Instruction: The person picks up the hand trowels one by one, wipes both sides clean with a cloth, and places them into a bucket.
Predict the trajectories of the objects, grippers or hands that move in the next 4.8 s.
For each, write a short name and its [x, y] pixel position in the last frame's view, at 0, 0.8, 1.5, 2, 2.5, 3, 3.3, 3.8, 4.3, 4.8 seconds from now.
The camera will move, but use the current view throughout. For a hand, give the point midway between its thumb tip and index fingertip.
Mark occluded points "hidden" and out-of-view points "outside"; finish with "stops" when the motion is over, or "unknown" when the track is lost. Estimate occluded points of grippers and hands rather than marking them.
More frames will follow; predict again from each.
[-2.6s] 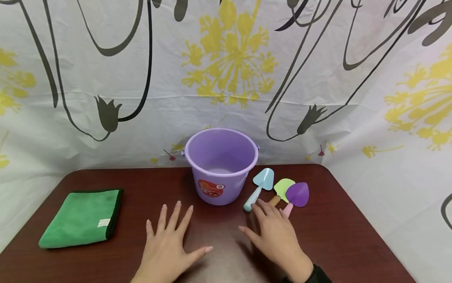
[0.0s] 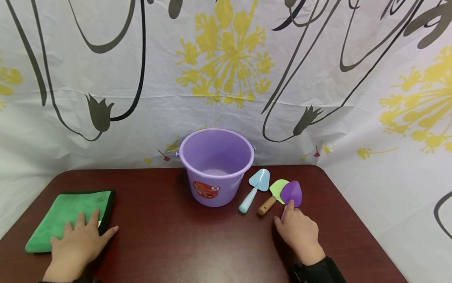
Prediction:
purple trowel with pink handle: [290, 200] [290, 199] [291, 200] [291, 197] [294, 189] [295, 180] [301, 175] [290, 175] [282, 179] [276, 185]
folded green cloth with black trim: [71, 218] [71, 218] [71, 219] [70, 218] [69, 219] [69, 219] [69, 219] [70, 219] [70, 217] [62, 214]
left hand: [111, 220] [98, 225] [90, 221] [89, 222] [90, 225] [90, 224] [90, 224] [90, 224] [87, 225] [75, 222]
right hand: [288, 211] [294, 220] [298, 214] [300, 212] [303, 201] [308, 192] [316, 189] [310, 189] [307, 192] [306, 196]

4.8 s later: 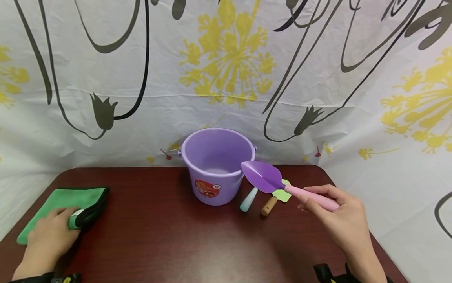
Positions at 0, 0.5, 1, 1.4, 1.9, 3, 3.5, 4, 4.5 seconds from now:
purple trowel with pink handle: [277, 184] [266, 193] [263, 211] [267, 208] [265, 211] [242, 215] [237, 210] [232, 207] [241, 198]
folded green cloth with black trim: [66, 211] [66, 211] [67, 209] [68, 209] [96, 201] [156, 188] [186, 179] [214, 186] [213, 192]
left hand: [79, 219] [77, 219] [74, 220] [78, 218] [99, 205] [151, 178] [179, 167] [211, 187] [225, 204]
right hand: [306, 195] [302, 202] [293, 203] [293, 199] [291, 200] [265, 196] [264, 187] [255, 186] [255, 181]

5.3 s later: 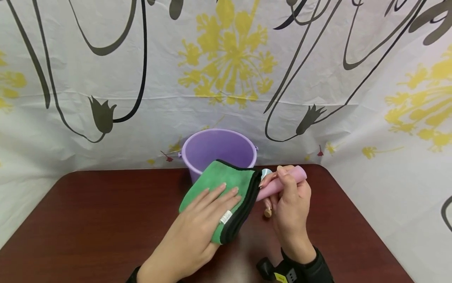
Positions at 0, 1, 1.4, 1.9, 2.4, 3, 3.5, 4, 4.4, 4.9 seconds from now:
purple trowel with pink handle: [260, 195] [278, 190] [268, 193] [261, 196] [266, 196] [268, 196] [271, 194] [274, 193] [265, 197] [270, 198]
folded green cloth with black trim: [221, 200] [223, 198] [219, 201] [220, 206] [225, 211] [225, 213] [224, 211] [224, 210] [227, 218] [230, 223]
left hand: [227, 216] [217, 214] [224, 216] [240, 220] [248, 224] [245, 225] [242, 222] [239, 223] [249, 225] [253, 232]
right hand: [275, 177] [311, 173] [301, 175] [278, 181] [284, 179] [290, 181] [304, 178] [309, 178] [294, 180] [284, 186]

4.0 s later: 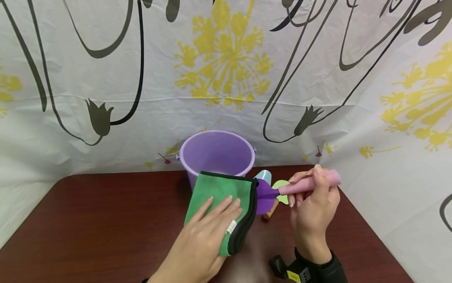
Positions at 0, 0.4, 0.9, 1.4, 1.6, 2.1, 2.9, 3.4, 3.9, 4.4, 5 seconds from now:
purple trowel with pink handle: [272, 193] [263, 198] [268, 198] [269, 197] [266, 196] [265, 196] [263, 194] [265, 195] [261, 197] [254, 202] [248, 208]
folded green cloth with black trim: [221, 211] [224, 219] [227, 225] [228, 221] [225, 218] [218, 211] [205, 197] [206, 213] [212, 221] [214, 228] [218, 239]
left hand: [237, 224] [246, 226] [251, 233] [243, 231] [238, 230] [232, 224] [213, 199] [207, 198] [203, 192] [205, 196] [208, 197]
right hand: [306, 178] [292, 180] [281, 187] [286, 186] [292, 182] [299, 181] [304, 181] [312, 178] [302, 183] [295, 184] [289, 183]

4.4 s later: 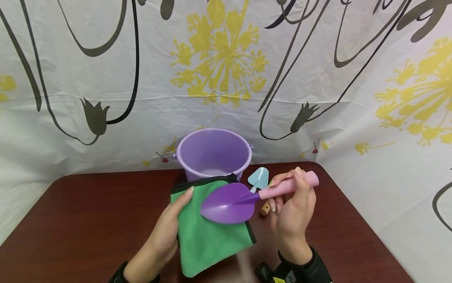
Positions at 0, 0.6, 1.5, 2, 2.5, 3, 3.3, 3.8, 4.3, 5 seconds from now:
purple trowel with pink handle: [250, 198] [244, 205] [235, 208] [246, 204] [254, 198] [260, 194] [257, 197] [239, 209] [235, 216] [250, 204]
folded green cloth with black trim: [211, 225] [215, 236] [218, 236] [218, 234] [209, 228] [197, 216] [200, 218] [208, 225] [216, 233] [218, 234]
left hand: [202, 194] [204, 194] [208, 196] [205, 193] [194, 189] [178, 184] [182, 187] [194, 189] [205, 195] [208, 194]
right hand: [290, 180] [284, 179] [275, 182] [284, 176] [294, 175] [301, 172] [298, 172] [277, 179] [272, 181] [290, 175]

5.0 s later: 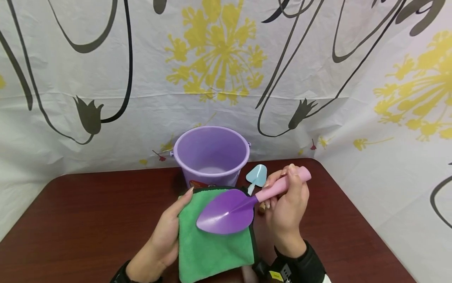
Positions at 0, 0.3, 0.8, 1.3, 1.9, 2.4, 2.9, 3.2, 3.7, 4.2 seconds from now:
purple trowel with pink handle: [248, 203] [260, 194] [267, 190] [253, 197] [236, 201] [245, 195] [257, 187] [262, 185] [251, 186] [234, 194]
left hand: [205, 193] [202, 193] [195, 191] [198, 191] [195, 190] [196, 190] [195, 189] [192, 189] [193, 189] [190, 193]
right hand: [288, 173] [303, 169] [312, 168] [296, 171] [276, 174] [289, 169] [305, 165] [310, 166] [299, 168] [279, 173]

